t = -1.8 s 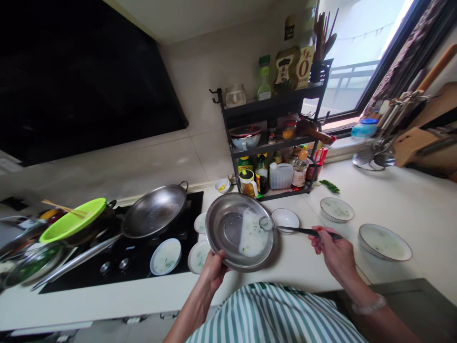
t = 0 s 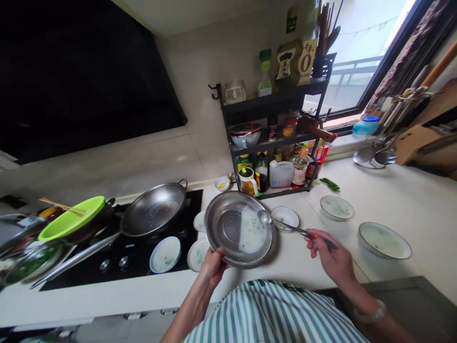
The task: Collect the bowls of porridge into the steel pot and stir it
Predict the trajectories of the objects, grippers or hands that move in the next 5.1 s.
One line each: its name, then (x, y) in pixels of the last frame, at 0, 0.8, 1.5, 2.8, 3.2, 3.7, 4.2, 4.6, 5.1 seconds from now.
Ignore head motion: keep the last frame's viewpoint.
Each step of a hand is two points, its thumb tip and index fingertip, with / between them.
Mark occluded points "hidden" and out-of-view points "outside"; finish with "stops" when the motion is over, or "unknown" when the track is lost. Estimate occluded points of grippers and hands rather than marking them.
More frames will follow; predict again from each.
long-handled metal spoon: (294, 229) (291, 232) (292, 232) (309, 224) (311, 227) (281, 233) (289, 232) stops
right hand: (314, 236)/(307, 231) (310, 230)/(306, 231) (310, 230)/(307, 231) (325, 237)/(318, 231) (329, 236)/(323, 231) (297, 243)/(290, 238) (305, 230)/(302, 231) (309, 229)/(305, 229) (309, 229)/(305, 230)

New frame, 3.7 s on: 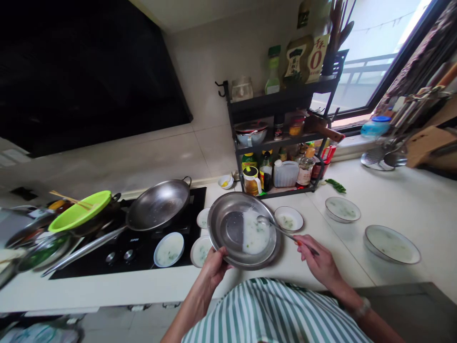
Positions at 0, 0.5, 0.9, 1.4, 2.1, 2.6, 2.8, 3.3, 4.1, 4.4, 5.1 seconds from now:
long-handled metal spoon: (285, 232) (292, 232) (294, 231) (295, 232) (297, 230) (320, 224) (318, 224) (316, 227) (283, 233) (292, 230) (294, 231)
right hand: (300, 244)/(294, 239) (310, 231)/(306, 232) (313, 230)/(309, 230) (314, 230)/(309, 231) (316, 228)/(312, 229) (341, 224)/(337, 225) (335, 229)/(331, 227) (334, 240)/(328, 234) (298, 239)/(293, 236) (312, 231)/(307, 231) (313, 230)/(308, 230)

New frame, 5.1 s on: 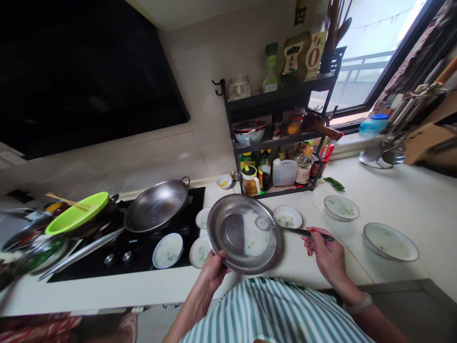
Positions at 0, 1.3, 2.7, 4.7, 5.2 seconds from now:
long-handled metal spoon: (293, 230) (319, 223) (286, 235) (320, 223) (315, 223)
right hand: (312, 229)/(308, 229) (340, 225)/(336, 225) (303, 238)/(298, 236) (341, 223)/(336, 224) (335, 244)/(324, 236)

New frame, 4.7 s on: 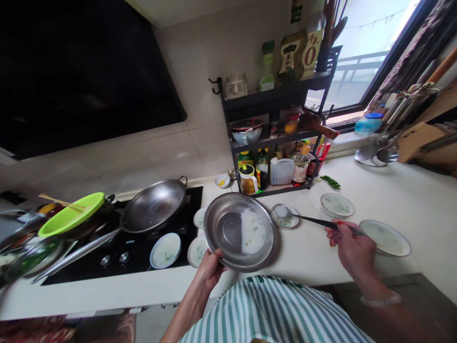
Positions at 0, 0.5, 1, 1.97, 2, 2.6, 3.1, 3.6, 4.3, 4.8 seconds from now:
long-handled metal spoon: (316, 221) (312, 221) (310, 225) (288, 231) (288, 231) (291, 231) (286, 232) (288, 232) (290, 232) (291, 232)
right hand: (337, 221)/(332, 221) (331, 241)/(320, 233) (331, 230)/(326, 228) (307, 233)/(302, 232) (307, 233)/(302, 232) (309, 229)/(305, 230) (304, 234)/(298, 232) (306, 231)/(301, 231) (309, 230)/(305, 231) (311, 229)/(307, 230)

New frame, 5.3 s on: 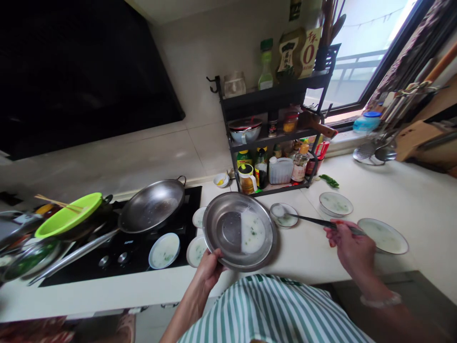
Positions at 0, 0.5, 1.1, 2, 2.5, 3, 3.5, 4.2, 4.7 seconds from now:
long-handled metal spoon: (315, 220) (312, 221) (304, 225) (289, 233) (287, 233) (288, 232) stops
right hand: (336, 220)/(331, 221) (328, 239)/(319, 233) (325, 229)/(319, 226) (307, 232)/(303, 232) (305, 234)/(299, 232) (307, 233)/(301, 232) (309, 231)/(305, 231) stops

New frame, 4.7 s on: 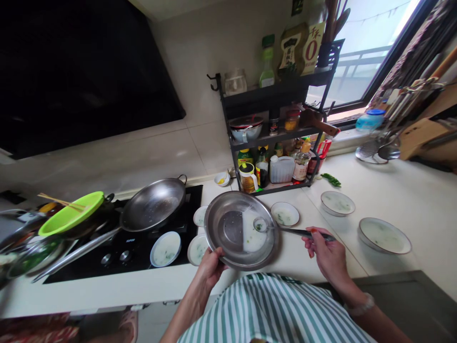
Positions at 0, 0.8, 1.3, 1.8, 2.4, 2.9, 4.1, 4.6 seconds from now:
long-handled metal spoon: (292, 231) (317, 222) (317, 224) (285, 230) (288, 230) (290, 231) (293, 230) (315, 221)
right hand: (312, 228)/(308, 229) (336, 228)/(329, 225) (335, 232)/(329, 229) (304, 237)/(297, 234) (307, 230)/(303, 230) (309, 229)/(305, 230) (312, 228)/(309, 229) (336, 222)/(332, 223)

